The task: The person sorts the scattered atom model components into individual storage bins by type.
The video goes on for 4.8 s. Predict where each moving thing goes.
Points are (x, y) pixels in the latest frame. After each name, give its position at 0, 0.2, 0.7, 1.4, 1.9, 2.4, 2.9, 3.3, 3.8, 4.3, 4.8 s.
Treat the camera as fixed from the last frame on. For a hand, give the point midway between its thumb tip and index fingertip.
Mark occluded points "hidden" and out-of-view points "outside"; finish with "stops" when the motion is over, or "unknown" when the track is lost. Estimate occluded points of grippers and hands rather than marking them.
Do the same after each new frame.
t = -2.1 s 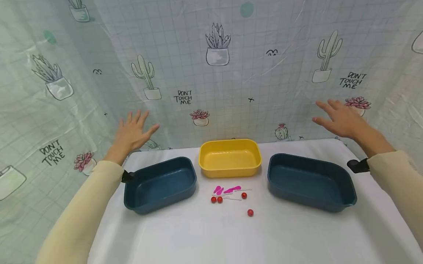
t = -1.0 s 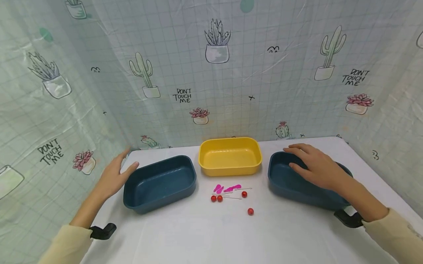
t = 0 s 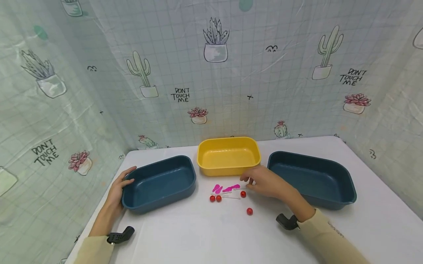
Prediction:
thin white connector stick: (241, 188) (241, 188) (241, 188) (241, 189) (241, 185) (236, 177) (223, 173) (209, 168) (186, 166) (171, 164) (165, 170)
right hand: (242, 186) (240, 188) (242, 189) (245, 190) (244, 185) (240, 180) (225, 174) (210, 168) (186, 165) (172, 164) (166, 170)

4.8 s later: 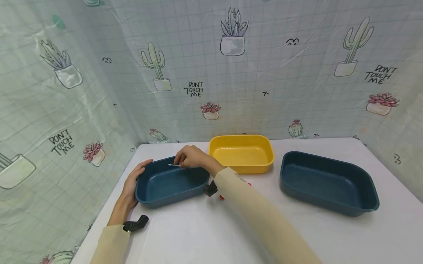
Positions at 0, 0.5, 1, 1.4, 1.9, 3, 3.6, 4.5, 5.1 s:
thin white connector stick: (176, 166) (175, 171) (175, 173) (174, 175) (174, 175) stops
right hand: (177, 165) (175, 171) (174, 172) (174, 174) (174, 173) (182, 164) (223, 177) (237, 199) (236, 196)

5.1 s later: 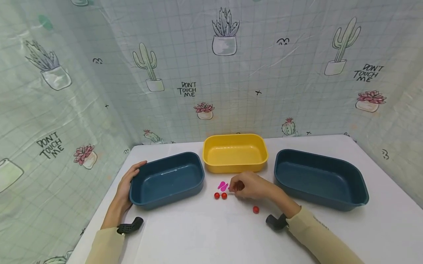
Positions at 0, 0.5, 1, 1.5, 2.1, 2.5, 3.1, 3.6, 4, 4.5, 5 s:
thin white connector stick: (233, 193) (229, 184) (212, 169) (180, 163) (171, 165) (170, 171) (169, 176) (171, 177) (171, 178) (172, 174) (172, 174)
right hand: (231, 195) (227, 185) (210, 170) (176, 162) (166, 164) (166, 170) (167, 176) (167, 177) (166, 175) (161, 171) (170, 164)

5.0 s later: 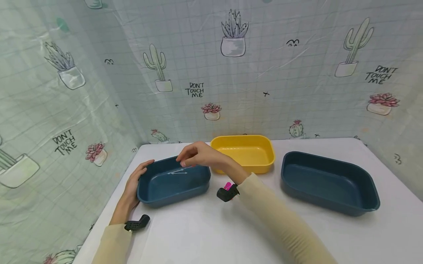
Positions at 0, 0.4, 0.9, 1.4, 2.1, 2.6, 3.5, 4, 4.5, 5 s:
right hand: (177, 163) (207, 169) (227, 181) (232, 191) stops

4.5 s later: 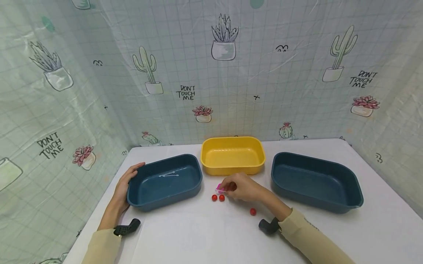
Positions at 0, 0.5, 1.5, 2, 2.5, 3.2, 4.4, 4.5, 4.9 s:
thin white connector stick: (223, 191) (224, 192) (223, 187) (211, 180) (197, 172) (180, 168) (167, 173) (167, 173) (168, 177)
right hand: (221, 194) (221, 194) (220, 188) (209, 181) (197, 173) (179, 168) (165, 173) (165, 174) (166, 177)

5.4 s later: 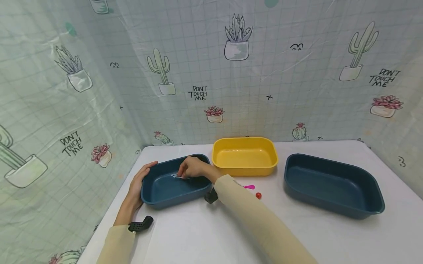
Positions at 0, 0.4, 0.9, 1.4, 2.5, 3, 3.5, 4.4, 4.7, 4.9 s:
right hand: (179, 178) (179, 178) (179, 178) (179, 177) (177, 176) (181, 167) (209, 166) (235, 187) (234, 191) (236, 192)

